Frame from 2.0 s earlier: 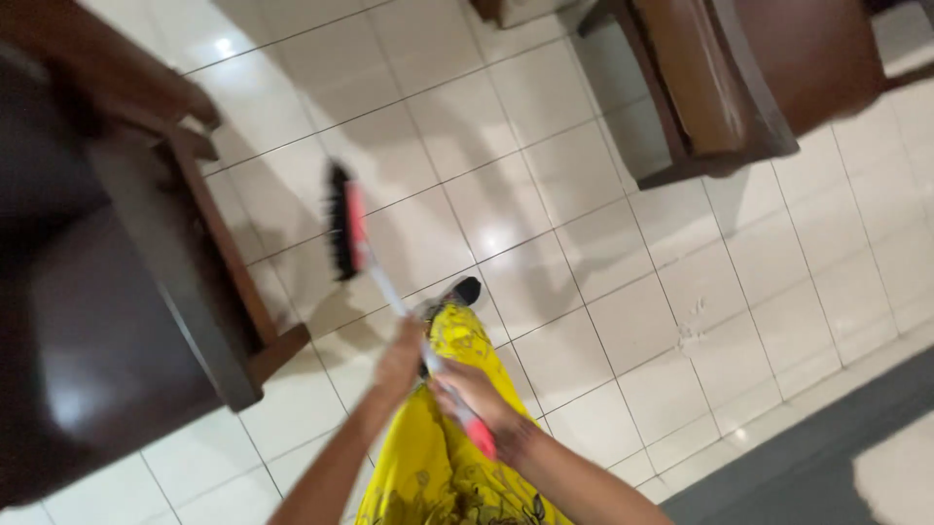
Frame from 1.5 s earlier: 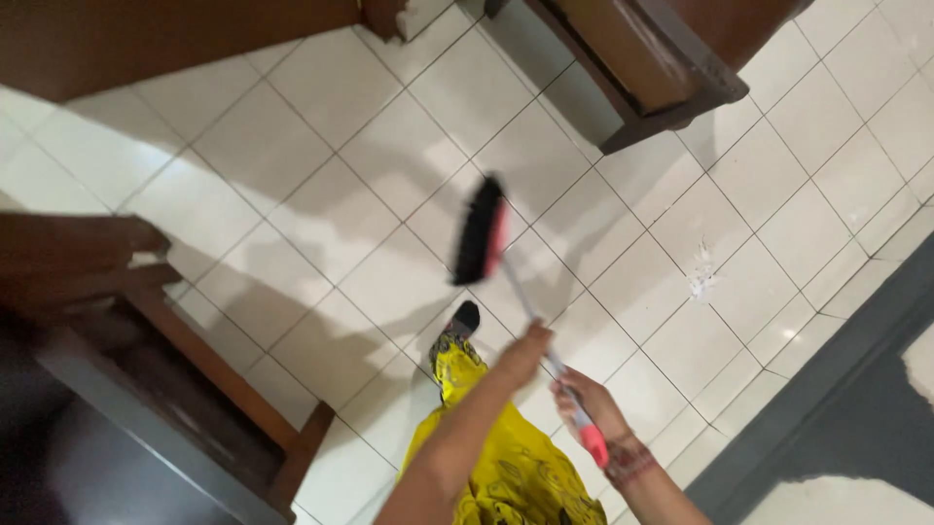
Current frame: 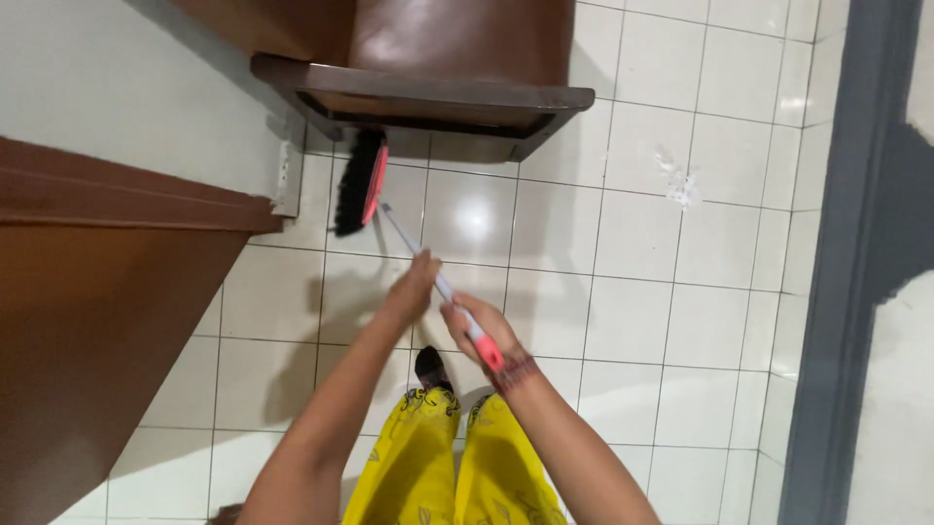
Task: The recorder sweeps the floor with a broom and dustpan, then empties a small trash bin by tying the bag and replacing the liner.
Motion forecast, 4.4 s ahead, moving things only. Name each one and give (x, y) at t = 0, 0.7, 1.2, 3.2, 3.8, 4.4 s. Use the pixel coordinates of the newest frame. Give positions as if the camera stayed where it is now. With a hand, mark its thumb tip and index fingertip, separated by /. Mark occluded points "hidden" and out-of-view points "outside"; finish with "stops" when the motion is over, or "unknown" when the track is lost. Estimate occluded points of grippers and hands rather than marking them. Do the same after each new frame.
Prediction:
pink broom with black bristles and grey handle: (401, 236) (522, 297) (742, 211) (832, 237) (905, 91) outside
left hand: (433, 282)/(441, 264) (566, 372)/(569, 353) (743, 279)/(747, 259) (910, 321)/(920, 304) (898, 176)/(900, 156) outside
right hand: (457, 295)/(451, 302) (609, 418)/(595, 401) (773, 308)/(763, 295) (927, 397)/(914, 372) outside outside

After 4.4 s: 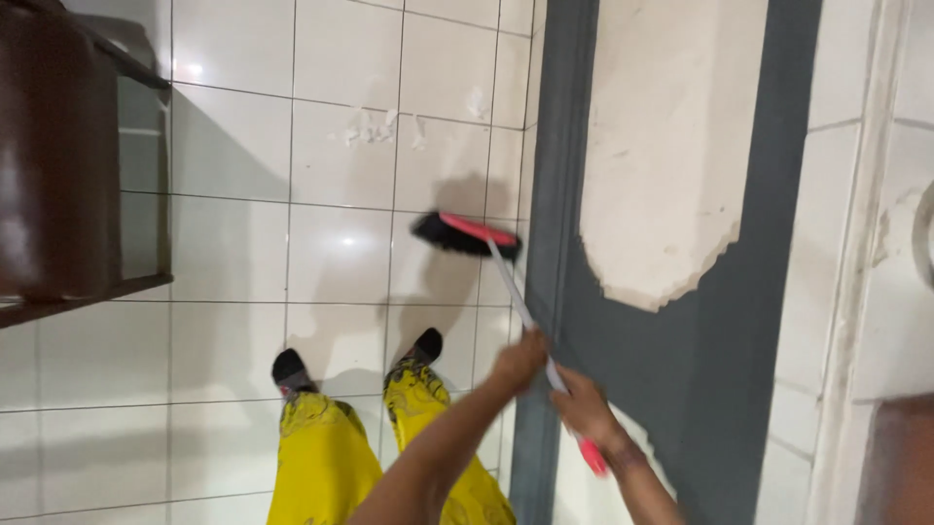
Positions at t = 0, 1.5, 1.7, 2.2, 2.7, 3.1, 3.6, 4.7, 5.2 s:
pink broom with black bristles and grey handle: (509, 286) (291, 86) (220, 158) outside outside outside outside outside outside
pile of white paper scraps: (374, 130) (374, 130) (374, 130) (374, 130) (374, 130) outside outside stops
left hand: (534, 355)/(539, 334) (384, 153)/(380, 121) (312, 188)/(301, 165) outside outside outside outside outside outside
right hand: (553, 392)/(554, 367) (425, 140)/(416, 131) (313, 139)/(317, 152) outside outside outside outside outside outside

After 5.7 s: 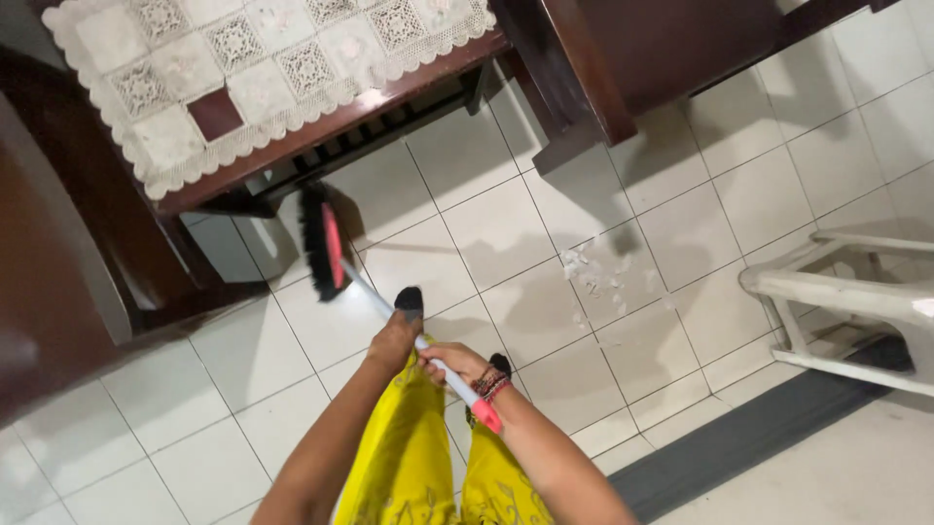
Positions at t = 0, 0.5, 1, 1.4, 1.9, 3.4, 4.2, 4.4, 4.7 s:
pink broom with black bristles and grey handle: (374, 299) (438, 279) (460, 226) (472, 234) (536, 229) (572, 103) (563, 79) (573, 135) (588, 115)
left hand: (416, 341)/(422, 328) (460, 363)/(470, 356) (457, 294)/(475, 285) (477, 316)/(489, 307) (528, 292)/(539, 284) (574, 172)/(590, 156) (568, 116)/(577, 107) (579, 174)/(589, 163) (597, 175)/(617, 163)
right hand: (424, 352)/(425, 359) (469, 382)/(465, 384) (470, 301)/(460, 307) (494, 335)/(485, 332) (543, 306)/(537, 311) (595, 184)/(589, 175) (580, 140)/(579, 125) (586, 205)/(590, 186) (617, 222)/(617, 200)

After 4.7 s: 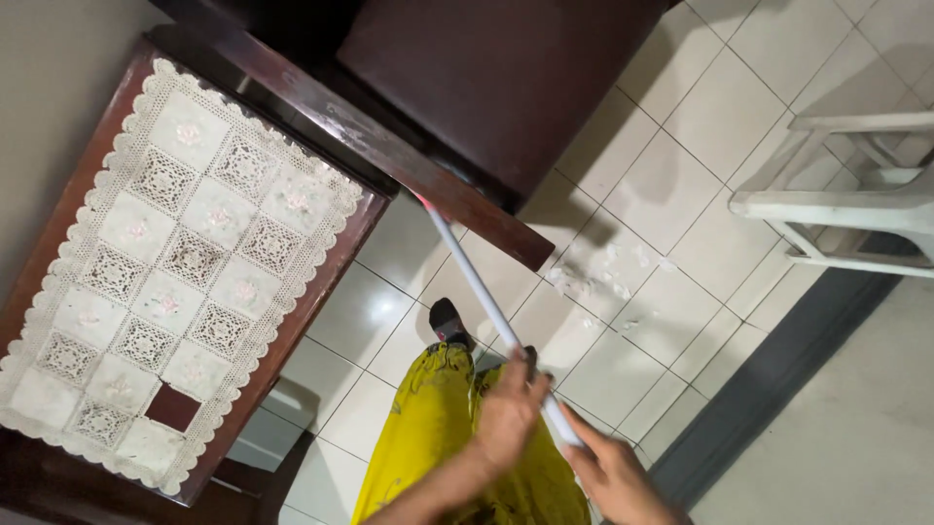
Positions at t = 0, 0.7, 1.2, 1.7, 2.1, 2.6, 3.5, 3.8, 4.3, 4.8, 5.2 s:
pink broom with black bristles and grey handle: (493, 314) (512, 316) (470, 295) (520, 391) (431, 400) (473, 392) (519, 402) (501, 440) (599, 412) (654, 320) (694, 333)
left hand: (527, 388)/(541, 370) (524, 358)/(537, 340) (489, 358)/(503, 323) (565, 487)/(582, 471) (468, 437)/(473, 420) (502, 449)/(506, 435) (524, 460)/(540, 444) outside (612, 466)/(621, 457) (653, 363)/(664, 351) (690, 405)/(706, 394)
right hand: (564, 446)/(557, 400) (556, 400)/(550, 360) (508, 368)/(505, 339) outside/(594, 490) (490, 449)/(479, 438) (520, 486)/(512, 481) (551, 503)/(541, 491) outside (637, 500)/(625, 485) (690, 399)/(675, 391) (727, 457)/(716, 421)

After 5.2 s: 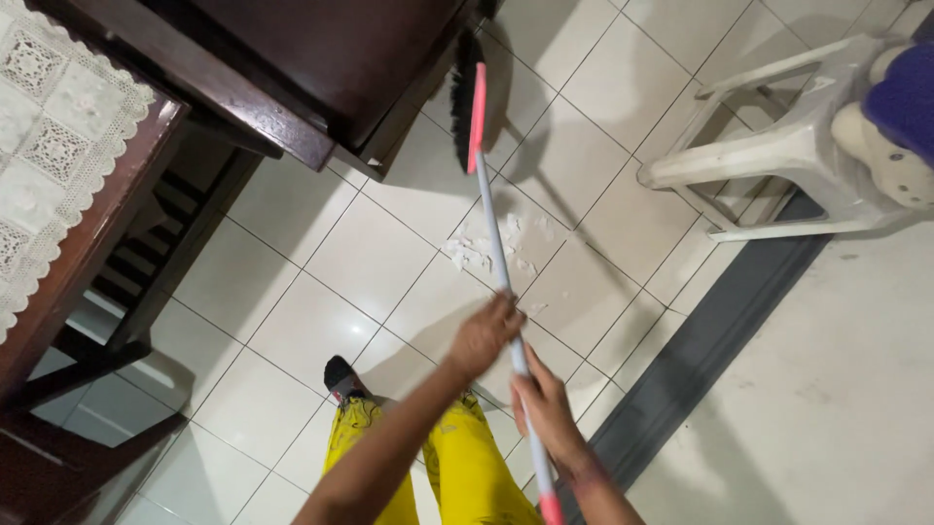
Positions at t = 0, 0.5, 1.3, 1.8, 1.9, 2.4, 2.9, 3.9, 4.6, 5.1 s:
pink broom with black bristles and grey handle: (495, 241) (485, 374) (586, 433) (627, 296) (645, 339) (685, 310) (731, 172) (665, 89) outside (701, 21)
pile of white paper scraps: (485, 249) (485, 249) (485, 249) (485, 249) (485, 249) (485, 249) (485, 249) (485, 249) (642, 29) outside
left hand: (505, 334)/(518, 318) (515, 426)/(532, 409) outside/(636, 522) (623, 399)/(641, 392) (660, 470)/(674, 455) (663, 357)/(674, 353) (722, 223)/(743, 220) (722, 153)/(724, 129) (789, 34)/(791, 14) (736, 82)/(732, 56)
right hand: (515, 378)/(517, 344) (551, 462)/(545, 434) outside (638, 454)/(645, 426) outside/(658, 507) (695, 348)/(686, 353) (787, 225)/(771, 232) (835, 90)/(814, 100) (849, 9)/(830, 20) (795, 57)/(766, 57)

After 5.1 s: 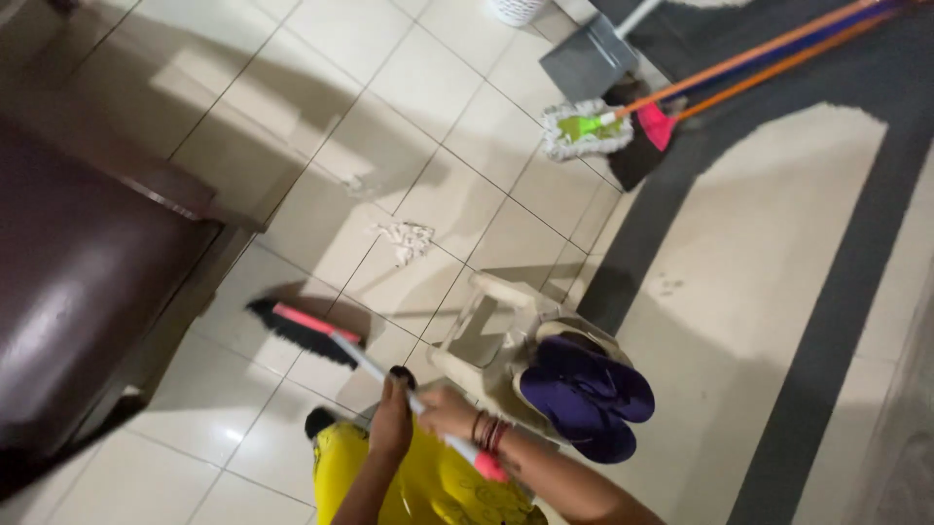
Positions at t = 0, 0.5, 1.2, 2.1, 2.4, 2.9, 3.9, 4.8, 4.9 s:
pink broom with black bristles and grey handle: (365, 362) (414, 248) (388, 150) (308, 67) outside outside outside (408, 125) (375, 148)
left hand: (405, 405)/(404, 378) (438, 319)/(447, 290) (399, 206)/(410, 190) (343, 121)/(345, 107) (351, 40)/(365, 24) outside outside outside/(338, 37) (291, 28)/(317, 62)
right hand: (423, 418)/(414, 400) (456, 337)/(455, 315) (402, 202)/(405, 202) (355, 99)/(351, 106) (338, 4)/(351, 23) outside outside (215, 122)/(225, 130) (256, 123)/(262, 129)

